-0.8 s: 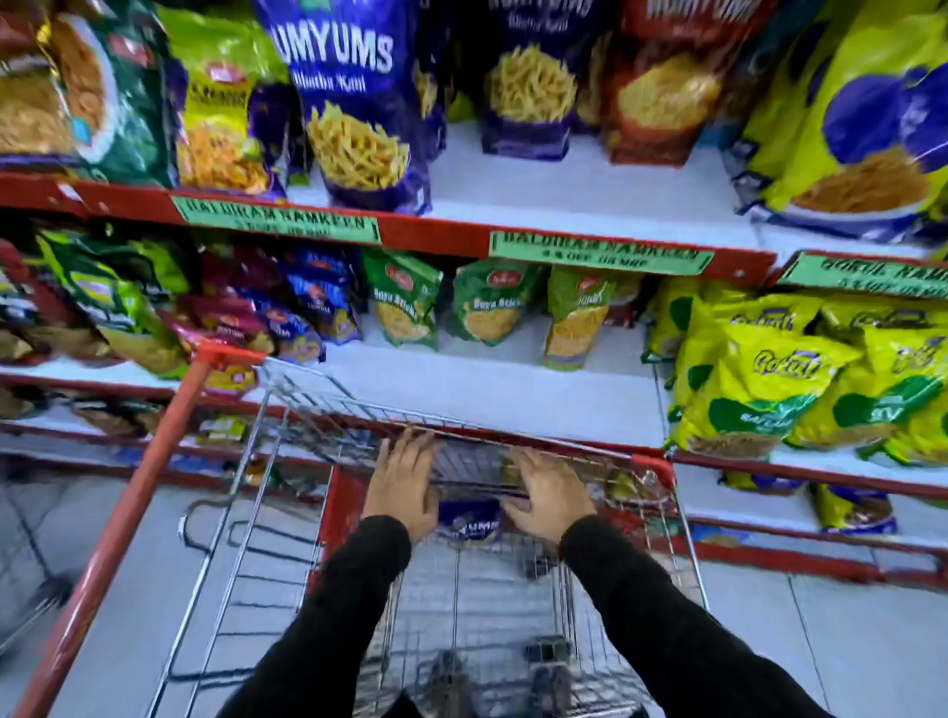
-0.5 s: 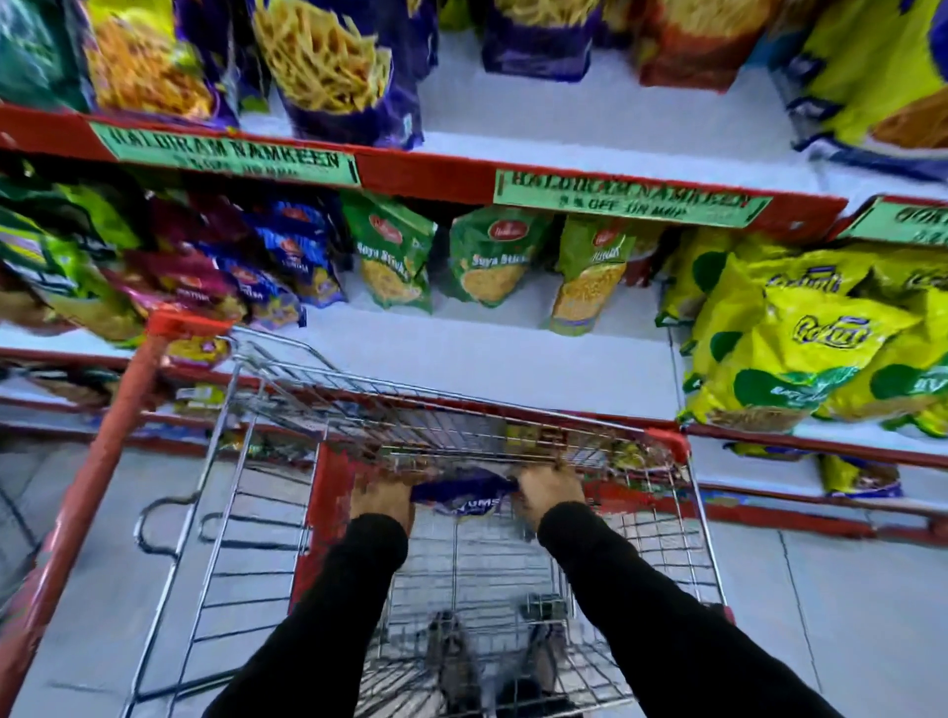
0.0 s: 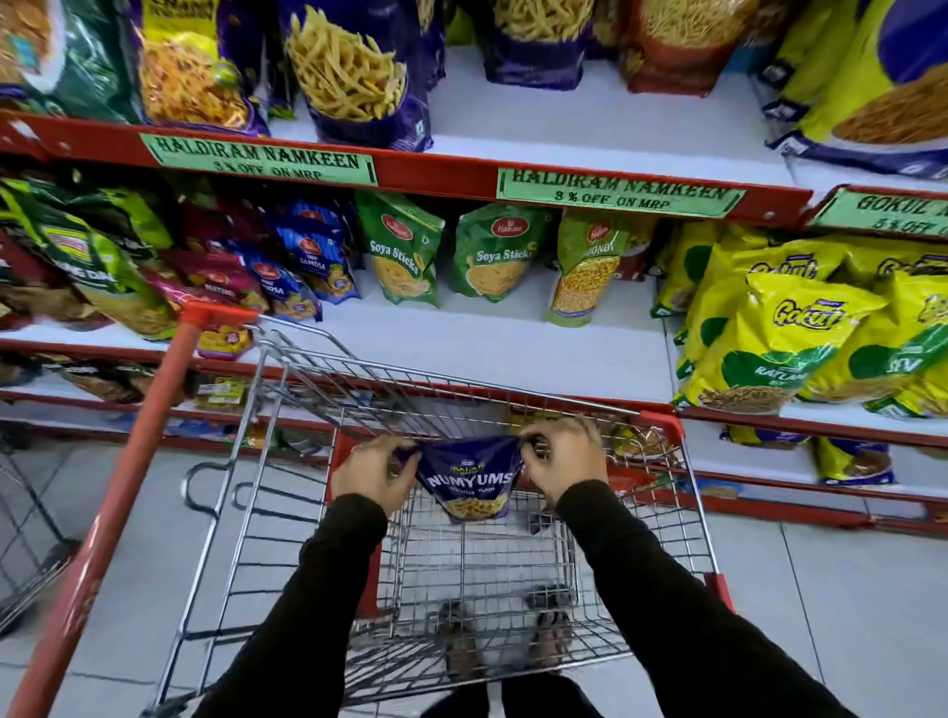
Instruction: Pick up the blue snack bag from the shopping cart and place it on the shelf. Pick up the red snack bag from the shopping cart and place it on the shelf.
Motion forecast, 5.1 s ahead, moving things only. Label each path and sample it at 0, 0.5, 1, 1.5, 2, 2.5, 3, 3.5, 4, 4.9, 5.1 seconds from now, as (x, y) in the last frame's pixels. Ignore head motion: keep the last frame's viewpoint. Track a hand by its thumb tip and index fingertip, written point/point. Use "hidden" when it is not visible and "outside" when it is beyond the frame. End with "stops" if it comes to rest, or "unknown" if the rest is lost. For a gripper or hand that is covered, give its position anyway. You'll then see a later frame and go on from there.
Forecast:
blue Numyums snack bag: (470, 477) (523, 388) (645, 26) outside outside outside stops
red Numyums snack bag: (622, 483) (622, 483) (622, 483) (622, 483) (622, 483) (622, 483) (622, 483) (622, 483) (594, 477) (791, 289) (921, 126)
left hand: (416, 455)/(412, 447) (442, 303)/(416, 287) outside outside outside/(483, 20) (489, 18)/(463, 62) (494, 77)/(460, 65) (523, 396)/(531, 379) (536, 479)/(528, 480) (636, 209)/(627, 198) (725, 22)/(715, 28)
right hand: (524, 442)/(520, 439) (617, 309)/(629, 313) outside outside outside (610, 37)/(579, 77) (621, 115)/(633, 96) (686, 404)/(664, 376) (645, 482)/(639, 475) (843, 239)/(890, 233) outside

